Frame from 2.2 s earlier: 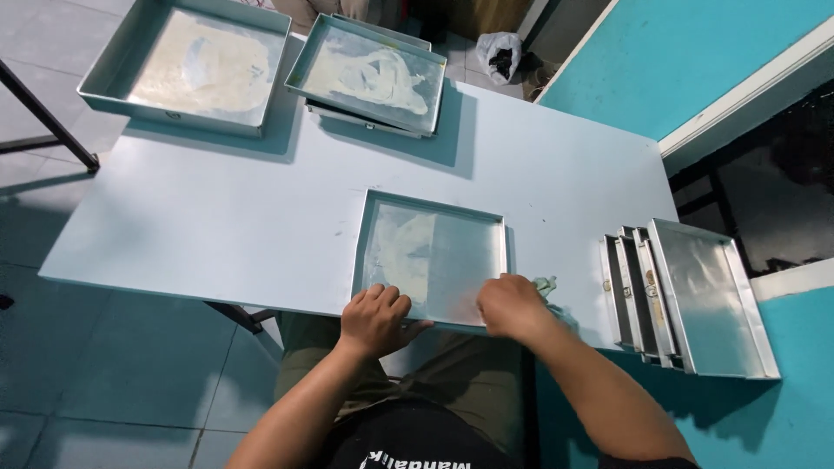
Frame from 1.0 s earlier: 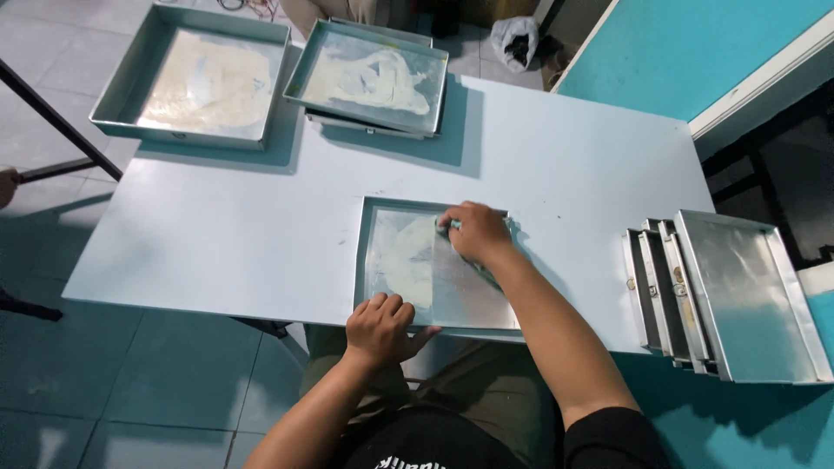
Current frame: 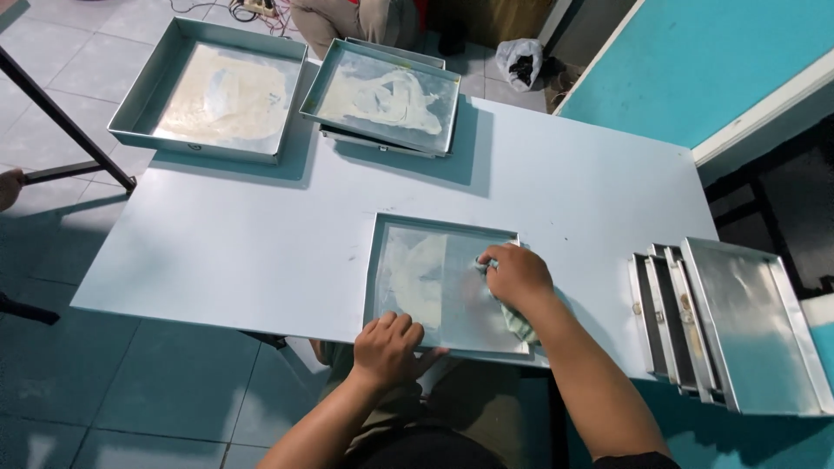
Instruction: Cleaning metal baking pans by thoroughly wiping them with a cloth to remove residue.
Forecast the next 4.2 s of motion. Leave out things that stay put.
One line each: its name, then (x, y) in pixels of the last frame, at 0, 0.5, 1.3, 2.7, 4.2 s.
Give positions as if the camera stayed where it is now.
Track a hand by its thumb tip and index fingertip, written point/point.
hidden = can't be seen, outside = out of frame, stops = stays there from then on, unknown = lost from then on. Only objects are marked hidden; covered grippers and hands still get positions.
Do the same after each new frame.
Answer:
green wiping cloth: (511, 306) (504, 287) (507, 311) (485, 288) (464, 321)
left hand: (448, 348)/(410, 342) (451, 334)/(410, 335) (451, 331)/(411, 335) (371, 237)/(367, 232) (371, 234)/(370, 223)
right hand: (494, 267)/(481, 266) (487, 254)/(474, 245) (465, 340)/(452, 335) (486, 294)/(480, 282) (445, 334)/(440, 330)

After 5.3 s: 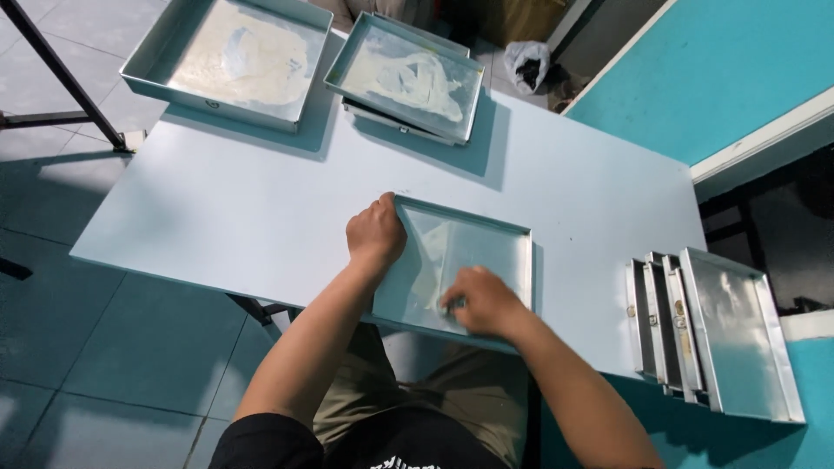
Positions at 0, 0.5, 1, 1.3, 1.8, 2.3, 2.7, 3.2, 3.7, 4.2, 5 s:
green wiping cloth: (459, 304) (474, 298) (475, 275) (458, 300) (484, 294) (471, 259) (456, 303) (477, 285) (475, 285) (469, 292) (499, 295)
left hand: (388, 216)/(387, 206) (388, 216)/(388, 205) (386, 212)/(387, 207) (387, 211)/(388, 205) (389, 214)/(391, 199) (387, 213)/(390, 198) (391, 212)/(394, 200) (390, 212)/(394, 196) (393, 295)/(382, 269) (397, 327)/(384, 320) (396, 327)/(383, 319)
right hand: (455, 311)/(447, 306) (451, 270)/(448, 263) (452, 238)/(452, 230) (453, 309)/(446, 304) (463, 261)/(457, 253) (453, 259)/(450, 248) (448, 321)/(442, 320) (455, 248)/(450, 240) (452, 249)/(448, 241) (448, 273)/(443, 268) (477, 262)/(471, 254)

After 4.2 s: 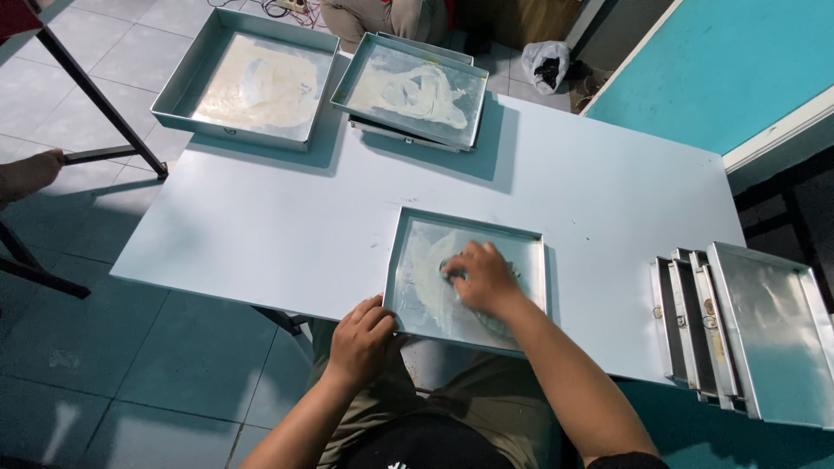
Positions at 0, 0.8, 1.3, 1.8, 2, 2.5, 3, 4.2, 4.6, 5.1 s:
green wiping cloth: (480, 297) (512, 300) (502, 307) (499, 310) (505, 299) (509, 307) (523, 310) (496, 298) (460, 266) (452, 259)
right hand: (457, 280)/(452, 274) (488, 267)/(481, 259) (491, 272)/(480, 263) (453, 293)/(451, 285) (478, 283)/(477, 280) (476, 286)/(474, 283) (512, 255)/(507, 251) (475, 253)/(469, 249) (446, 263)/(439, 259) (440, 253)/(432, 252)

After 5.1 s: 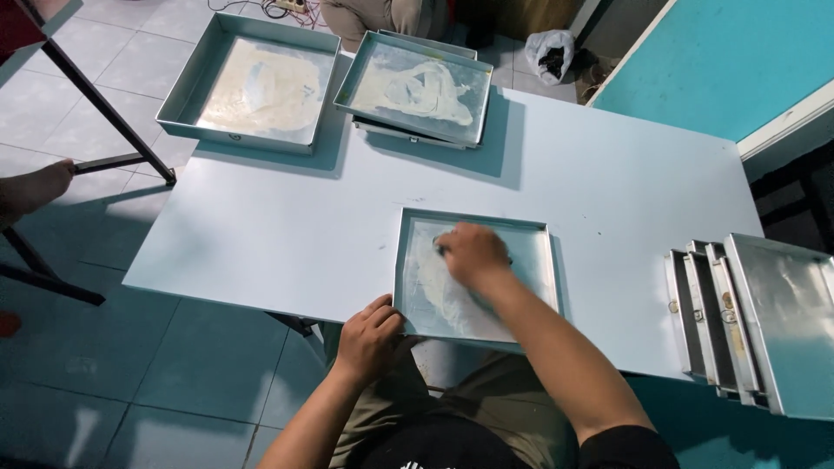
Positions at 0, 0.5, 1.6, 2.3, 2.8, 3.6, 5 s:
green wiping cloth: (463, 257) (456, 238) (452, 258) (450, 234) (447, 256) (457, 257) (485, 283)
right hand: (450, 251)/(442, 250) (436, 234)/(427, 229) (414, 266)/(407, 263) (412, 225)/(406, 227) (416, 251)/(403, 250) (419, 250)/(409, 251) (448, 261)/(433, 262)

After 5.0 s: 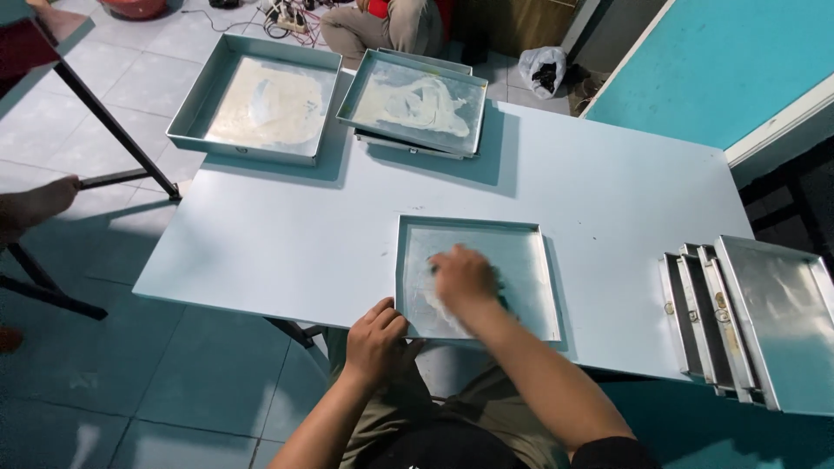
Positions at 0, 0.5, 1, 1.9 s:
green wiping cloth: (485, 287) (496, 277) (469, 300) (461, 302)
left hand: (425, 335)/(398, 336) (417, 333)/(405, 330) (418, 333)/(408, 330) (420, 335)/(390, 311)
right hand: (448, 266)/(434, 268) (485, 246)/(482, 234) (432, 323)/(413, 299) (423, 331)/(411, 329)

